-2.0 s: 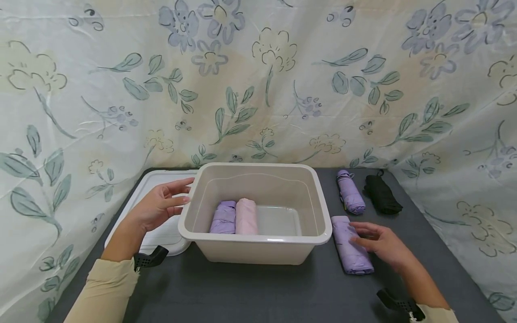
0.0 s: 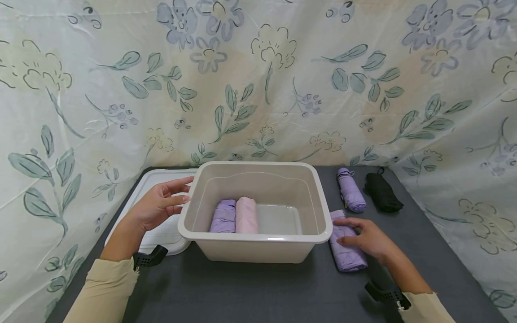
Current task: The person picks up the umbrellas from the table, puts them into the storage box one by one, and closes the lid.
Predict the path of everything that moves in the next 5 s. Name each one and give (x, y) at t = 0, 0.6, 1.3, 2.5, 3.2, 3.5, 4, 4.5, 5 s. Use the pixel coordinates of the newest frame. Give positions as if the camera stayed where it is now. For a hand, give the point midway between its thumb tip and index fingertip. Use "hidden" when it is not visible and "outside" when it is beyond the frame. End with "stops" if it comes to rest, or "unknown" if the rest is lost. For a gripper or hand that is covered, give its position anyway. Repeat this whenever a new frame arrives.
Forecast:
light lavender folded umbrella: (347, 240) (349, 238) (353, 220) (349, 186) (318, 180) (300, 181) (276, 195) (264, 206) (256, 212)
right hand: (338, 233) (342, 227) (354, 207) (347, 175) (313, 169) (295, 171) (270, 188) (257, 200) (250, 206)

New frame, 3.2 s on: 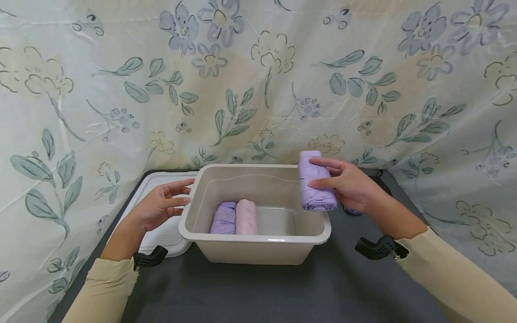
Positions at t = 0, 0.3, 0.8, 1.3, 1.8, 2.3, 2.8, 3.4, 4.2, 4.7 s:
light lavender folded umbrella: (317, 181) (298, 182) (275, 197) (264, 207) (256, 213) (253, 218) (258, 218) (265, 220) stops
right hand: (312, 171) (294, 173) (269, 189) (257, 202) (250, 207) (250, 212) (256, 215) (261, 211) (271, 192) (286, 182)

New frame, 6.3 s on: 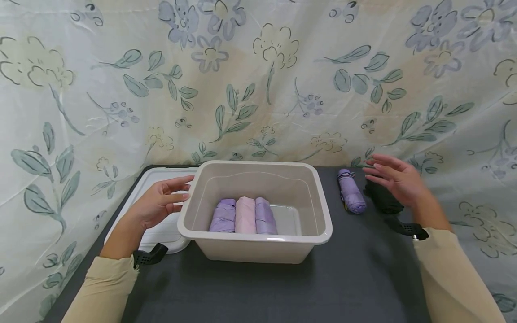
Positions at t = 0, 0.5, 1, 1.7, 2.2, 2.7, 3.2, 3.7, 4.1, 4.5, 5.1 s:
right hand: (376, 161) (387, 168) (393, 181) (391, 187) (388, 189) (387, 186) (382, 184) (379, 186) stops

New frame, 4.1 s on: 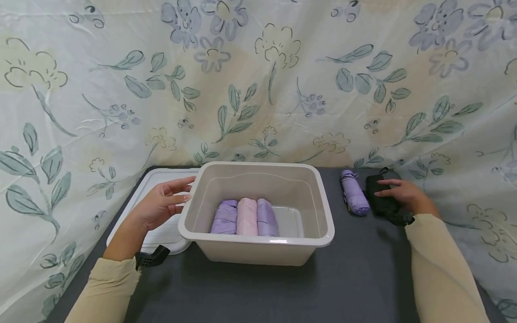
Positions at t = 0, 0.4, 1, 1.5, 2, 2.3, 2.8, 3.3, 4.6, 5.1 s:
black folded umbrella: (382, 195) (381, 195) (381, 195) (381, 195) (381, 195) (381, 195) (380, 196) (381, 197) (384, 206) (380, 205)

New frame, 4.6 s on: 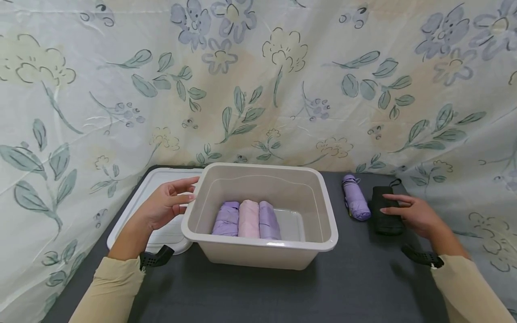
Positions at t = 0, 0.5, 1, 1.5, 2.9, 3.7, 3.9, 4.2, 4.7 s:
black folded umbrella: (386, 210) (383, 209) (377, 206) (368, 200) (297, 196) (283, 206) (281, 209) (277, 213) (276, 215)
right hand: (385, 203) (379, 200) (374, 195) (365, 189) (293, 184) (278, 197) (275, 201) (271, 206) (271, 210)

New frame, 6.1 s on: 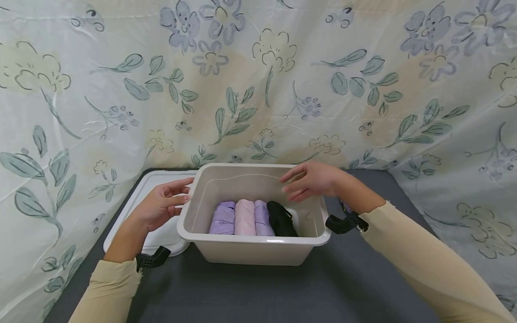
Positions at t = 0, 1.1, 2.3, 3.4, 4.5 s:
right hand: (285, 187) (324, 163) (356, 182) (348, 188) (347, 189)

